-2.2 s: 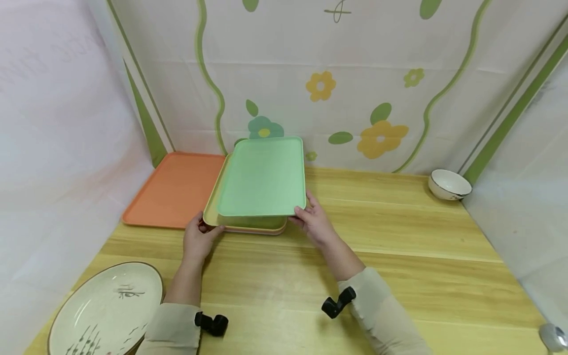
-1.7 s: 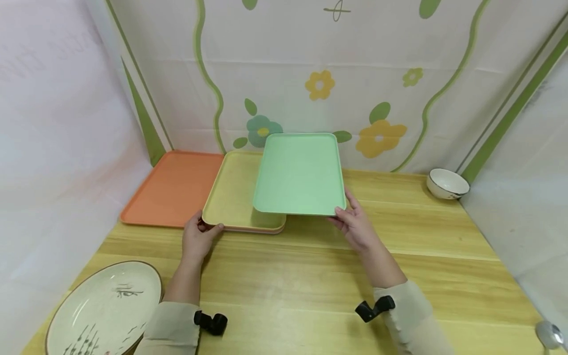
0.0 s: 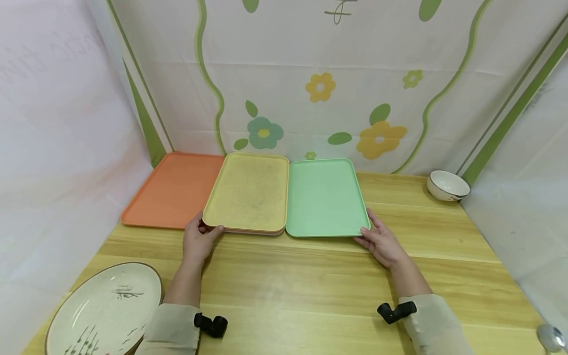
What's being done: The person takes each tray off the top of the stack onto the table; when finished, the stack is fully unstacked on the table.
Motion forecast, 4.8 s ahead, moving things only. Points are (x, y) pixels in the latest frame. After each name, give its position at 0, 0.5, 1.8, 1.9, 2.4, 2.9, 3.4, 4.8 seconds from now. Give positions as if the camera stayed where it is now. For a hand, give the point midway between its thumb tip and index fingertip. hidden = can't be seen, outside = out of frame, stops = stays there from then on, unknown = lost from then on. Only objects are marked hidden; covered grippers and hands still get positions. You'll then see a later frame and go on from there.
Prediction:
yellow tray: (249, 191) (249, 191) (249, 191) (249, 191) (249, 191) (248, 191) (248, 185) (312, 179)
right hand: (366, 219) (365, 221) (297, 215) (292, 216) (282, 219) (280, 220) (279, 208) (353, 204)

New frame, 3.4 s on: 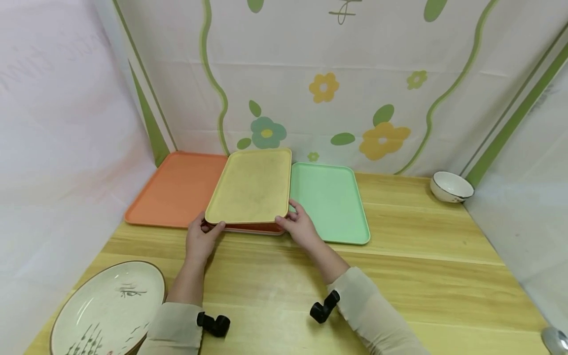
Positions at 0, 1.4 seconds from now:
yellow tray: (252, 184) (316, 179)
right hand: (282, 208) (357, 205)

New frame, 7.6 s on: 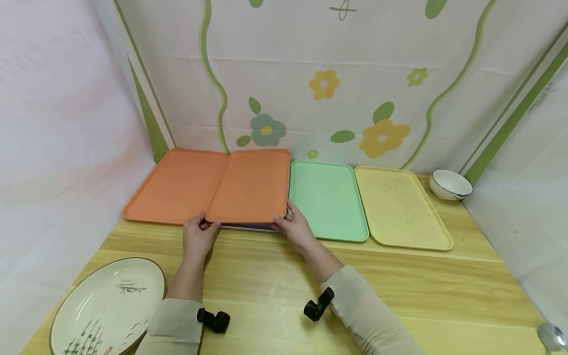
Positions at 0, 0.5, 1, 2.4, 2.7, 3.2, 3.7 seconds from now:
orange tray: (251, 185) (264, 183) (295, 186) hidden (332, 271) (329, 285) (321, 288)
right hand: (282, 208) (300, 204) (343, 204) unknown

